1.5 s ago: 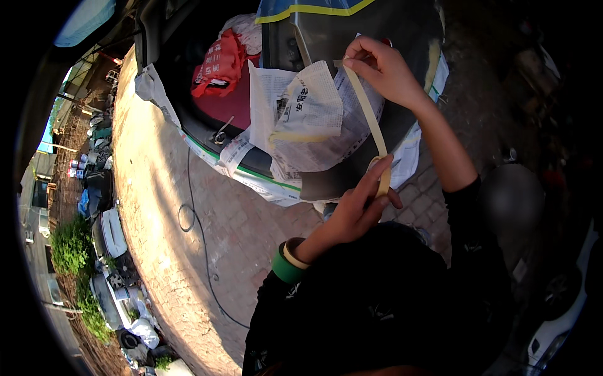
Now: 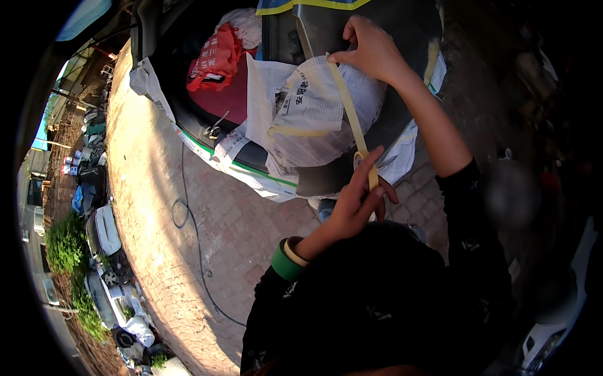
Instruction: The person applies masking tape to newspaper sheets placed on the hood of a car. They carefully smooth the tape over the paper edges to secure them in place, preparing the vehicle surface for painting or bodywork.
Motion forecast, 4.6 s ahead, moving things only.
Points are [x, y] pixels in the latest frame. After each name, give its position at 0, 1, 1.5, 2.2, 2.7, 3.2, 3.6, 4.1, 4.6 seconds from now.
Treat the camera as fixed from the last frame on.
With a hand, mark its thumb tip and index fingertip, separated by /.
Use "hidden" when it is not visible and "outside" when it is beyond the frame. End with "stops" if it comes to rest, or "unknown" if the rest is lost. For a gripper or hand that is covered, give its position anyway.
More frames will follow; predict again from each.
roll of cream masking tape: [366, 170] [362, 169] [360, 169] [347, 181] [345, 179] [334, 179] [341, 177] [327, 176] hidden
left hand: [379, 191]/[376, 149] [374, 185]/[373, 146] [375, 190]/[372, 147] [352, 184]/[350, 148] [370, 193]/[353, 150] [358, 191]/[339, 151] [345, 177]/[338, 144] [335, 173]/[335, 147] [371, 154]/[371, 139]
right hand: [331, 57]/[347, 37] [344, 85]/[335, 71] [336, 90]/[328, 64] [337, 87]/[327, 62] [335, 89]/[326, 61] [340, 119]/[327, 62] [339, 124]/[330, 60] [328, 136]/[328, 61] [322, 133]/[337, 78]

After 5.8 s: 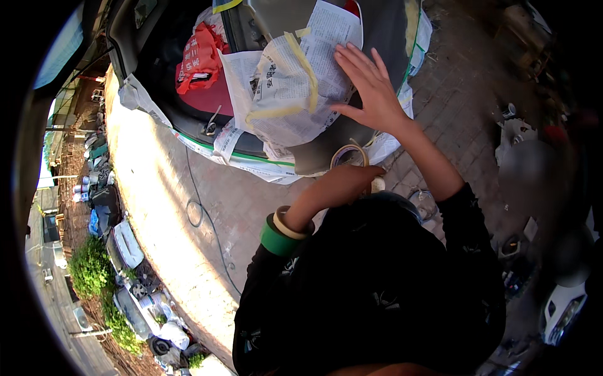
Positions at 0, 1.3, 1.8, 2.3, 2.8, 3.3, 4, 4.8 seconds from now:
roll of cream masking tape: [350, 162] [332, 204] [316, 278] [312, 291] [299, 284] [301, 277] [290, 255] [263, 178]
left hand: [366, 187]/[383, 173] [349, 222]/[360, 199] [329, 285]/[331, 269] [328, 299]/[329, 290] [315, 289]/[314, 280] [317, 284]/[317, 273] [307, 262]/[308, 250] [282, 196]/[287, 181]
right hand: [331, 110]/[330, 57] [300, 79]/[313, 42] [295, 229]/[291, 212] [285, 196]/[278, 173] [260, 77]/[286, 39] [260, 75]/[286, 39] [311, 37]/[305, 26] [304, 31]/[301, 24]

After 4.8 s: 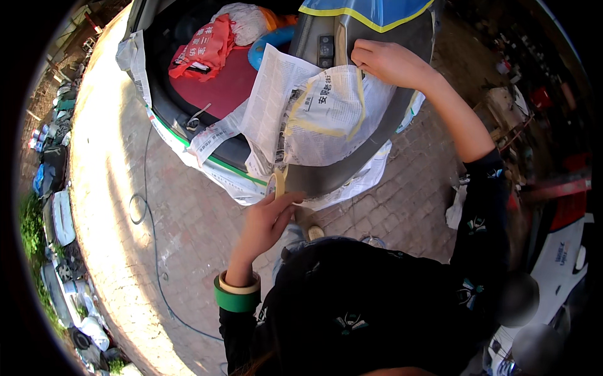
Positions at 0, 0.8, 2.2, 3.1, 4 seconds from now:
roll of cream masking tape: [276, 186] [293, 96] [306, 88] [310, 88] [312, 88]
left hand: [291, 209]/[301, 195] [313, 122]/[325, 101] [335, 110]/[338, 89] [342, 109]/[340, 90] [345, 109]/[340, 92]
right hand: [361, 68]/[361, 62] [375, 73]/[376, 62] [369, 82]/[373, 82] [362, 84]/[369, 82] [362, 77]/[372, 75]

